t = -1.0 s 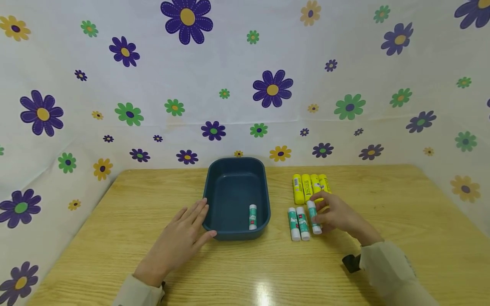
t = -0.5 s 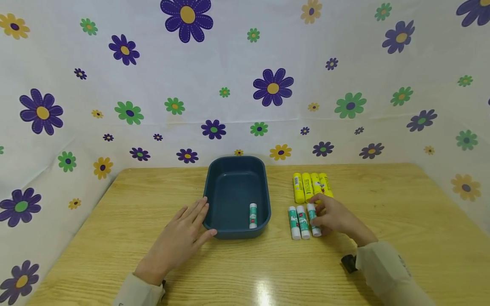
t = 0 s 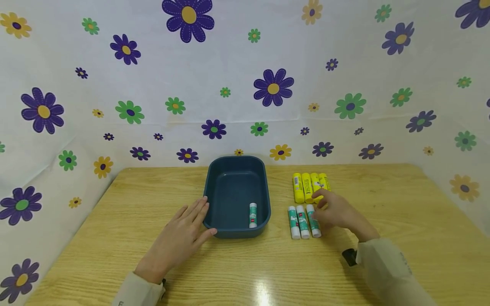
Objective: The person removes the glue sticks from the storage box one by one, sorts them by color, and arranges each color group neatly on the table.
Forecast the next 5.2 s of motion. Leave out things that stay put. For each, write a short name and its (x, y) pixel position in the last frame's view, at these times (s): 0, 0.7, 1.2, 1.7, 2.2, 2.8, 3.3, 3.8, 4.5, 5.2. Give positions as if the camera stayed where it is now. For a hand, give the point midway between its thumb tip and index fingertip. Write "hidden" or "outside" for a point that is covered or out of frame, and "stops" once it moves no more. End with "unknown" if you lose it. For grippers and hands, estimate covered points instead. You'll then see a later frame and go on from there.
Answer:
green and white glue stick: (253, 215) (253, 215) (253, 215) (253, 215) (253, 215) (241, 219) (234, 217) (228, 215) (244, 202) (265, 196)
right hand: (311, 206) (286, 183) (264, 183) (249, 189) (243, 196) (239, 200) (233, 208) (227, 208) (242, 191) (264, 184)

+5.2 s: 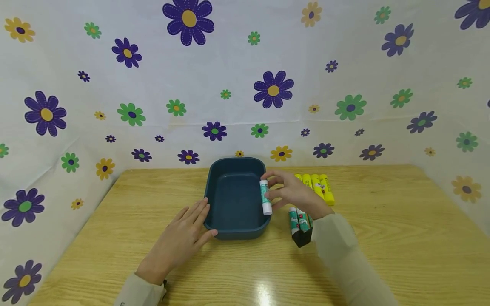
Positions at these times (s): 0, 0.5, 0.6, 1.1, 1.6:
green and white glue stick: (266, 197) (289, 195) (292, 195) (301, 200) (312, 203)
right hand: (265, 185) (287, 184) (290, 185) (298, 189) (308, 193)

